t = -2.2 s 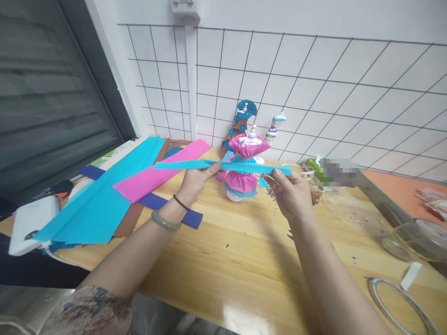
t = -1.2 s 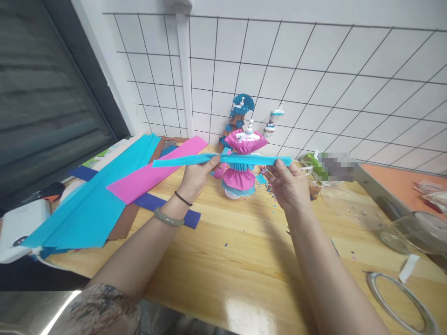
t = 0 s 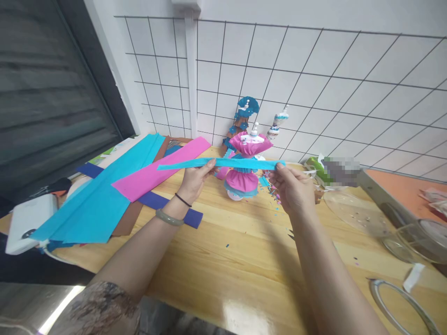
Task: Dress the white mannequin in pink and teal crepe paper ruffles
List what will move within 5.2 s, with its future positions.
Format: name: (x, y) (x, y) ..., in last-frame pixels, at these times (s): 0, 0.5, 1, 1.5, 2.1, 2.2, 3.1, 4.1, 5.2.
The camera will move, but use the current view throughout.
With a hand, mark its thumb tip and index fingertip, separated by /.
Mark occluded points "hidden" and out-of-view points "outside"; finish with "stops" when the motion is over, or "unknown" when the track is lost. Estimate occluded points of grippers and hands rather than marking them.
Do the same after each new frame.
narrow teal crepe paper strip: (223, 163) (230, 172) (236, 200) (235, 209) (230, 223) (233, 225) (238, 226) (233, 222) (232, 223)
left hand: (216, 161)/(215, 163) (221, 169)/(222, 171) (205, 187)/(203, 185) (190, 188)/(193, 176) (212, 203)/(218, 198) (229, 223)/(234, 219) (236, 228)/(234, 229) (226, 216)/(222, 219) (224, 216)/(222, 219)
right hand: (277, 165)/(275, 169) (283, 184)/(284, 183) (290, 226)/(293, 222) (286, 239)/(287, 237) (280, 251)/(273, 246) (278, 250)/(272, 243) (272, 244)/(272, 247) (275, 242)/(278, 248) (276, 241)/(280, 250)

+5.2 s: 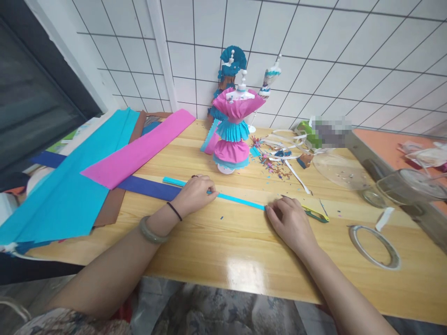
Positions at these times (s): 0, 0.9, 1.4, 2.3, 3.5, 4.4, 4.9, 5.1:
narrow teal crepe paper strip: (224, 196) (224, 196) (224, 196) (223, 196) (224, 196) (231, 198) (230, 204) (229, 210)
left hand: (215, 191)/(213, 194) (216, 191)/(213, 194) (217, 191)/(213, 195) (216, 191)/(214, 194) (217, 190)/(218, 192) (228, 202)/(224, 198) (227, 205)/(220, 212) (226, 212)/(223, 222)
right hand: (268, 207)/(272, 214) (269, 207)/(272, 214) (274, 209)/(273, 208) (266, 212)/(259, 204) (269, 211)/(263, 207) (269, 211)/(266, 213) (271, 208)/(270, 217) (272, 210)/(269, 210)

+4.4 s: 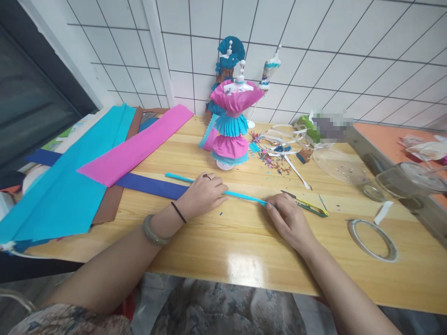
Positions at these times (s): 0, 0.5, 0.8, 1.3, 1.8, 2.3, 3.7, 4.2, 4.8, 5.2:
narrow teal crepe paper strip: (230, 194) (229, 200) (229, 206) (230, 202) (229, 199) (231, 207) (233, 198) (235, 196) stops
left hand: (227, 198)/(223, 194) (226, 201)/(219, 208) (225, 208)/(222, 218) (224, 202)/(221, 205) (219, 200)/(226, 196) (221, 207)/(208, 217) (192, 193)/(185, 193) (228, 206)/(233, 197) (230, 202)/(230, 199) (225, 195)/(228, 197)
right hand: (268, 207)/(265, 209) (271, 204)/(270, 212) (271, 206)/(268, 206) (272, 206)/(270, 204) (286, 198)/(283, 193) (277, 207)/(272, 199) (279, 202)/(276, 200) (278, 202)/(275, 200) (286, 199)/(283, 197) (290, 199)/(285, 197)

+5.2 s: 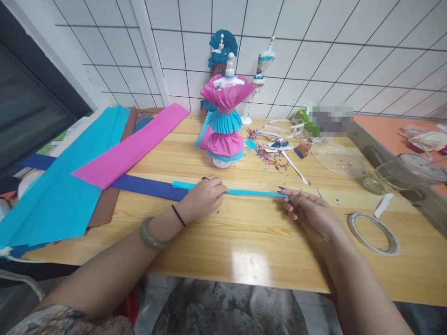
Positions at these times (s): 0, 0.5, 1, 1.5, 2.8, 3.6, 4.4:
left hand: (221, 193)/(225, 195) (226, 194)/(223, 197) (226, 194)/(224, 197) (223, 191)/(220, 193) (217, 188)/(218, 189) (199, 182)/(202, 174) (195, 172)/(197, 170)
right hand: (287, 195)/(283, 193) (277, 199)/(274, 191) (265, 201)/(263, 202) (266, 199)/(267, 203) (268, 201)/(266, 201) (269, 204)/(264, 203) (268, 205)/(264, 200)

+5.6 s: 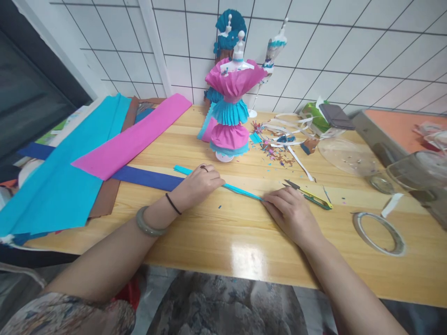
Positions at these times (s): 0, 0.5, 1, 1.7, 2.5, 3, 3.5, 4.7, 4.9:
narrow teal crepe paper strip: (229, 187) (229, 189) (229, 188) (228, 187) (210, 170) (207, 166) (203, 162) (200, 158) (199, 159)
yellow and black thread snips: (309, 196) (309, 196) (309, 196) (309, 196) (309, 196) (298, 193) (269, 194) (235, 191) (234, 190)
left hand: (219, 185)/(223, 185) (222, 188)/(220, 191) (225, 187)/(223, 189) (225, 185)/(222, 187) (227, 180)/(232, 188) (224, 181)/(221, 177) (222, 176)/(215, 172) (220, 174)/(213, 156) (220, 173)/(214, 156)
right hand: (265, 204)/(261, 200) (265, 204)/(262, 204) (267, 203)/(269, 206) (268, 204)/(267, 203) (231, 191)/(231, 192) (302, 202)/(299, 195) (269, 188)/(264, 187) (233, 186)/(231, 193) (233, 186)/(233, 194)

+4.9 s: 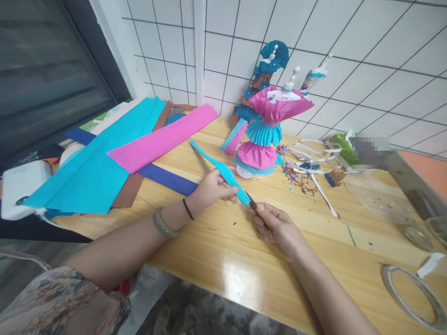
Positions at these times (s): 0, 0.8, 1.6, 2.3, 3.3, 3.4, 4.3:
narrow teal crepe paper strip: (223, 170) (222, 169) (223, 170) (224, 171) (226, 176) (226, 176) (231, 181)
left hand: (242, 189)/(236, 170) (242, 189)/(237, 172) (244, 192)/(239, 173) (247, 195)/(243, 176) (249, 200)/(245, 182) (250, 200)/(245, 182) (251, 209)/(248, 185)
right hand: (255, 205)/(251, 213) (254, 204)/(254, 214) (253, 204)/(257, 218) (253, 203)/(252, 215) (253, 204)/(243, 208) stops

